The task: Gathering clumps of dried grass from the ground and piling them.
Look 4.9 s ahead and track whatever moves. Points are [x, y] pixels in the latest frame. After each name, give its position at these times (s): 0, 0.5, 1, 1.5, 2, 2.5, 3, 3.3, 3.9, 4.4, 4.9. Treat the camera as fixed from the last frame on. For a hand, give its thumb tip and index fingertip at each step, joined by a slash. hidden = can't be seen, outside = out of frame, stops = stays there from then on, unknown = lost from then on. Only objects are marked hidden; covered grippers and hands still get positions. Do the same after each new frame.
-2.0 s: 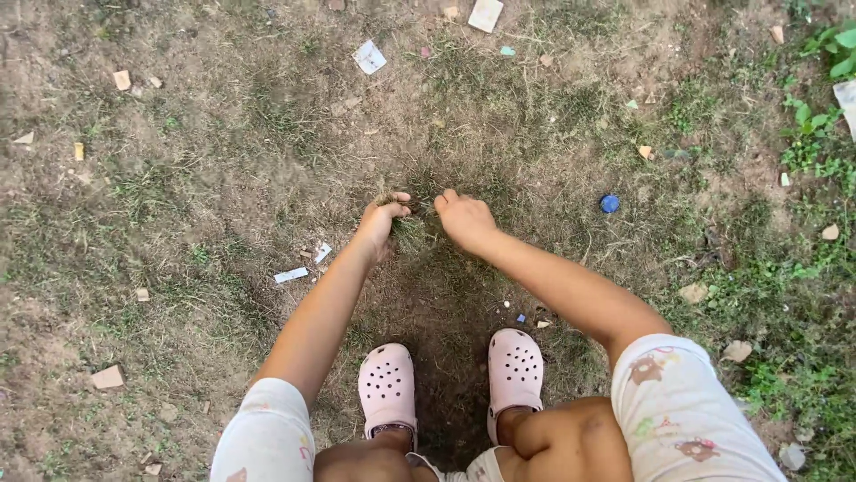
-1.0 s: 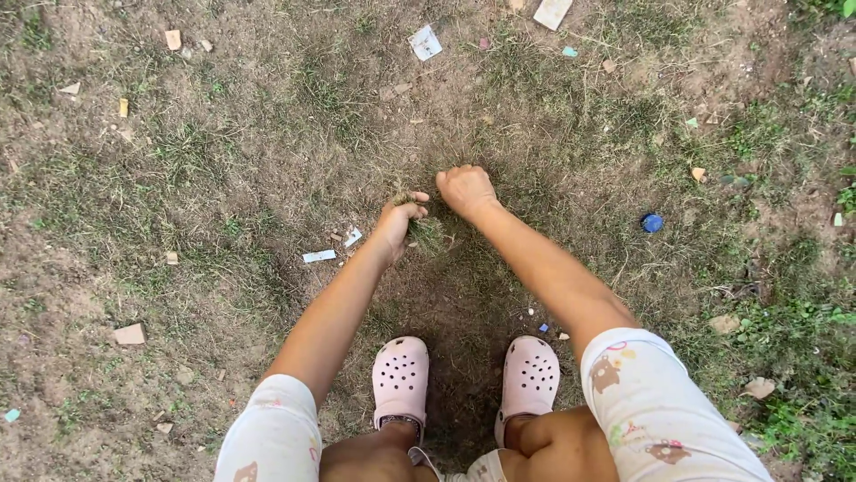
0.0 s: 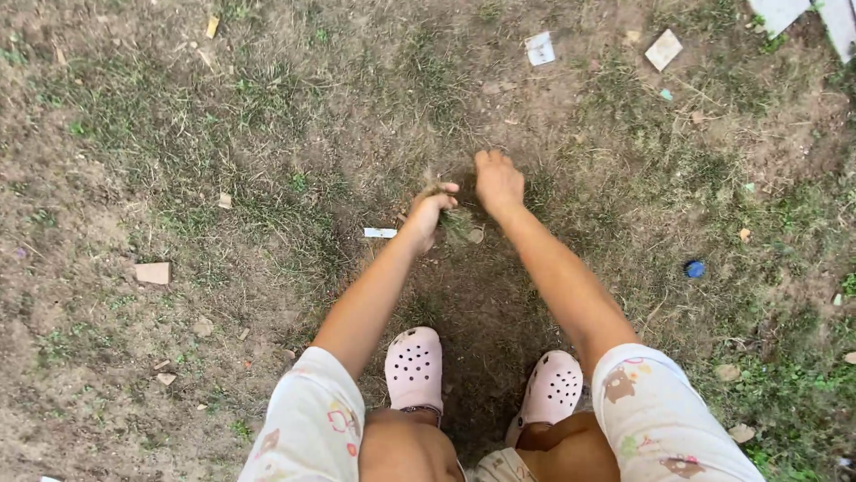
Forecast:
bunch of dried grass: [447, 210] [417, 225] [370, 238] [377, 235] [424, 204] [565, 182] [566, 176] [572, 172] [582, 150] [570, 158] [582, 152]
left hand: [451, 204]/[456, 188] [418, 219]/[421, 203] [367, 232]/[366, 211] [377, 229]/[377, 207] [423, 199]/[429, 178] [565, 173]/[579, 154] [562, 169]/[574, 148] [573, 162]/[582, 143] [583, 146]/[598, 128] [571, 147]/[582, 131] [584, 145]/[597, 128]
right hand: [487, 174]/[485, 165] [440, 164]/[437, 155] [425, 163]/[417, 156] [398, 182]/[386, 151] [505, 181]/[504, 173] [609, 128]/[593, 87] [587, 122]/[581, 107] [578, 124]/[576, 111] [628, 130]/[652, 84] [615, 111]/[615, 109] [618, 147]/[630, 102]

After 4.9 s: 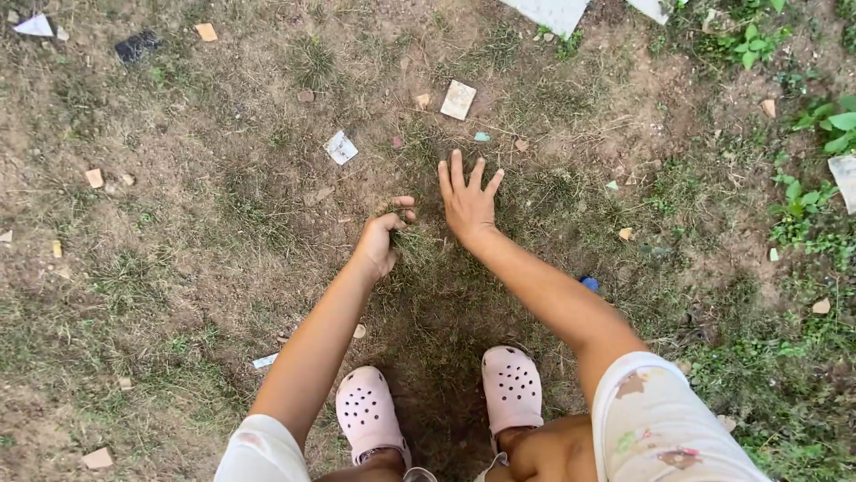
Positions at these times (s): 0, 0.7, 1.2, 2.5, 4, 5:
bunch of dried grass: [404, 229] [415, 237] [425, 242] [416, 240] [446, 232] [445, 240]
left hand: [402, 223]/[411, 201] [412, 228]/[424, 206] [420, 233]/[432, 210] [412, 231]/[423, 208] [443, 227]/[456, 201] [442, 235]/[456, 209]
right hand: [452, 199]/[443, 157] [478, 224]/[480, 215] [463, 193]/[459, 159] [459, 160]/[460, 158] [496, 190]/[506, 159] [482, 226]/[479, 215]

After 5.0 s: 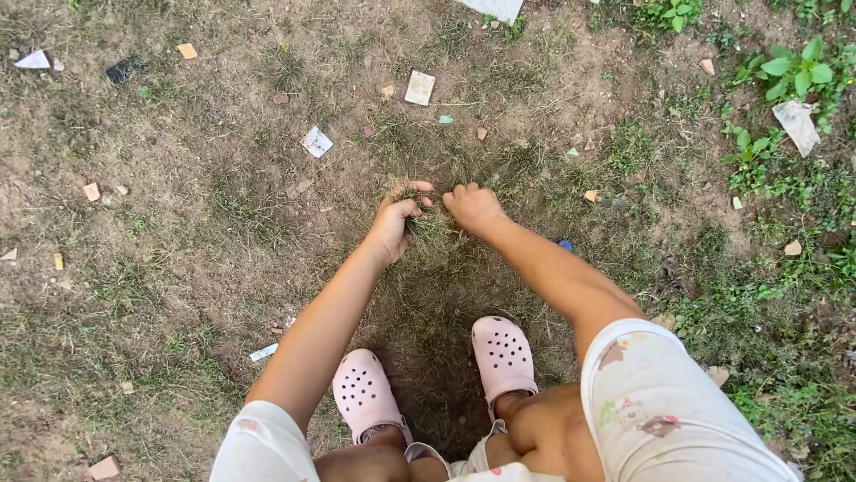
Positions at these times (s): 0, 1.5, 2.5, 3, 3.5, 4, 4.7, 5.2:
bunch of dried grass: [420, 216] [426, 214] [425, 222] [420, 210] [402, 173] [376, 186] [346, 194] [328, 210]
left hand: [416, 211]/[427, 186] [427, 210]/[437, 189] [424, 216]/[434, 195] [416, 204]/[424, 180] [418, 166]/[388, 167] [393, 183]/[394, 188] [357, 185]/[354, 186] [341, 203]/[349, 204]
right hand: [458, 208]/[455, 198] [502, 190]/[488, 182] [476, 169]/[477, 160] [454, 209]/[431, 195] [420, 184]/[414, 169] [466, 231]/[436, 205] [432, 225]/[425, 224] [386, 222]/[386, 213]

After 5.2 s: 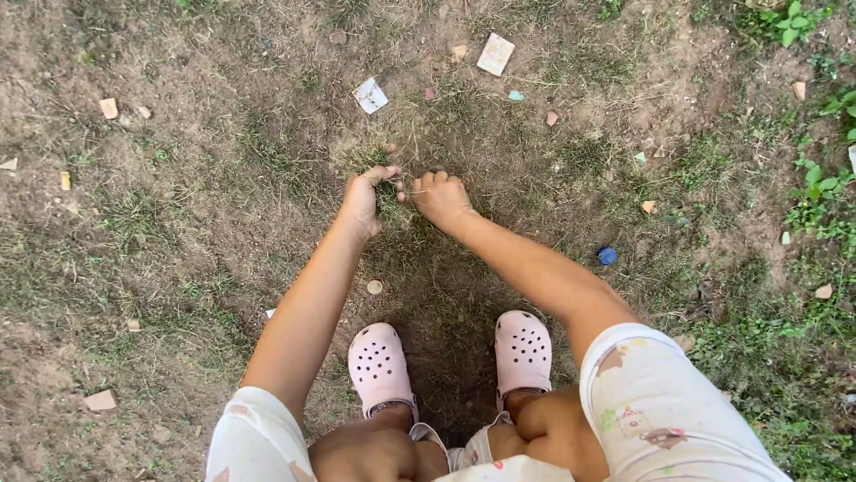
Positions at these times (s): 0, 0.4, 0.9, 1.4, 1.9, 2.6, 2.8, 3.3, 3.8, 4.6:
bunch of dried grass: [376, 173] [385, 172] [424, 175] [441, 191] [455, 190] [460, 186] [461, 186] [459, 186] [455, 187] [468, 182]
left hand: [392, 168]/[399, 169] [398, 168]/[404, 158] [439, 173]/[444, 157] [458, 193]/[447, 188] [475, 204]/[437, 186] [478, 202]/[446, 183] [483, 205]/[435, 185] [479, 202]/[436, 183] [474, 200]/[433, 182] [487, 193]/[473, 185]
right hand: [426, 192]/[427, 182] [438, 190]/[434, 190] [534, 227]/[530, 218] [489, 227]/[463, 202] [490, 216]/[495, 206] [511, 236]/[501, 230] [524, 214]/[512, 185] [516, 209]/[515, 206] [523, 177]/[518, 149] [541, 198]/[530, 191]

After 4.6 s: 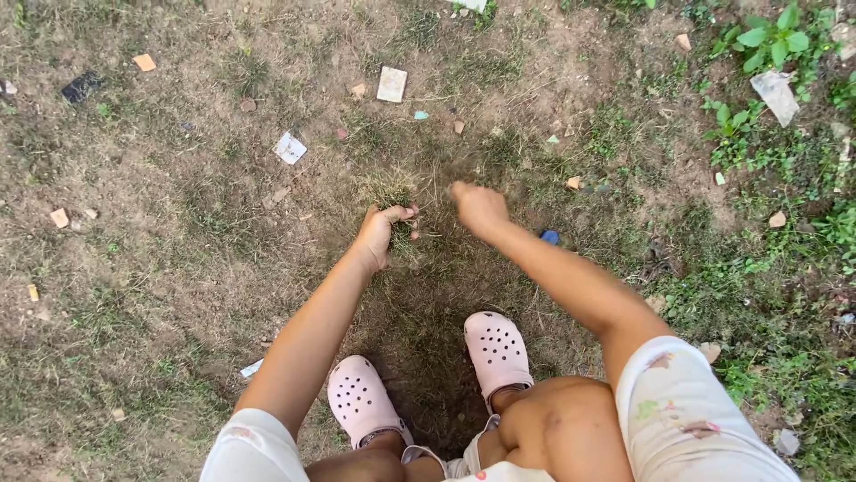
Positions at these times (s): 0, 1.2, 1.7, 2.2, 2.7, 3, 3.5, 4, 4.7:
bunch of dried grass: [393, 205] [428, 194] [440, 190] [442, 189] [410, 197] [404, 204] [396, 210] [405, 208] [410, 209]
left hand: [409, 211]/[404, 206] [445, 207]/[407, 193] [454, 200]/[419, 192] [456, 196]/[452, 196] [426, 206]/[414, 202] [419, 215]/[420, 211] [413, 219]/[381, 211] [421, 216]/[420, 214] [426, 218]/[416, 212]
right hand: [473, 202]/[463, 198] [502, 188]/[502, 185] [486, 176]/[484, 141] [508, 164]/[513, 159] [474, 225]/[466, 219] [461, 204]/[460, 168] [475, 236]/[474, 227] [483, 222]/[473, 184] [489, 192]/[489, 190]

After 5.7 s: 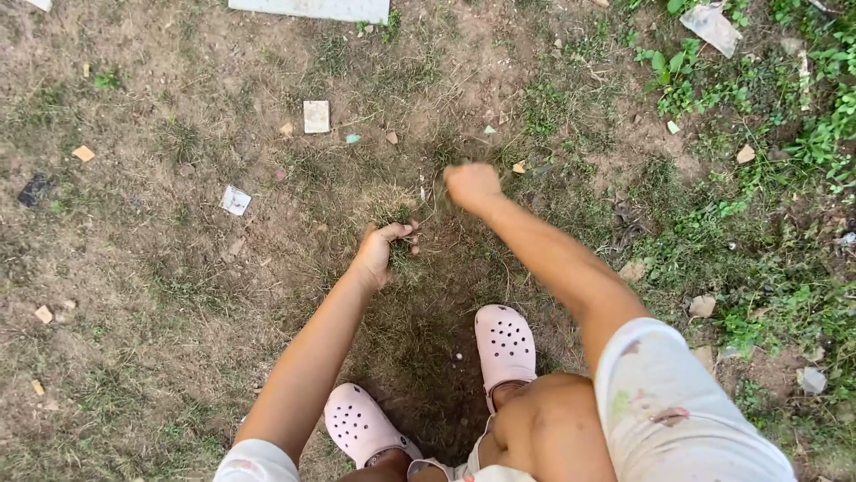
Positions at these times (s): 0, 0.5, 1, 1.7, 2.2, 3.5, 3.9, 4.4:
bunch of dried grass: [393, 221] [403, 218] [439, 203] [400, 215] [420, 208] [428, 203] [403, 208] [411, 206]
left hand: [408, 226]/[413, 225] [418, 221]/[410, 214] [451, 216]/[427, 206] [416, 216]/[424, 216] [434, 211]/[441, 212] [438, 203]/[434, 205] [409, 203]/[409, 204] [425, 202]/[429, 207]
right hand: [458, 183]/[457, 180] [487, 169]/[482, 132] [499, 160]/[505, 162] [512, 178]/[509, 178] [521, 173]/[536, 173] [450, 204]/[441, 187] [419, 219]/[420, 181] [486, 174]/[468, 143]

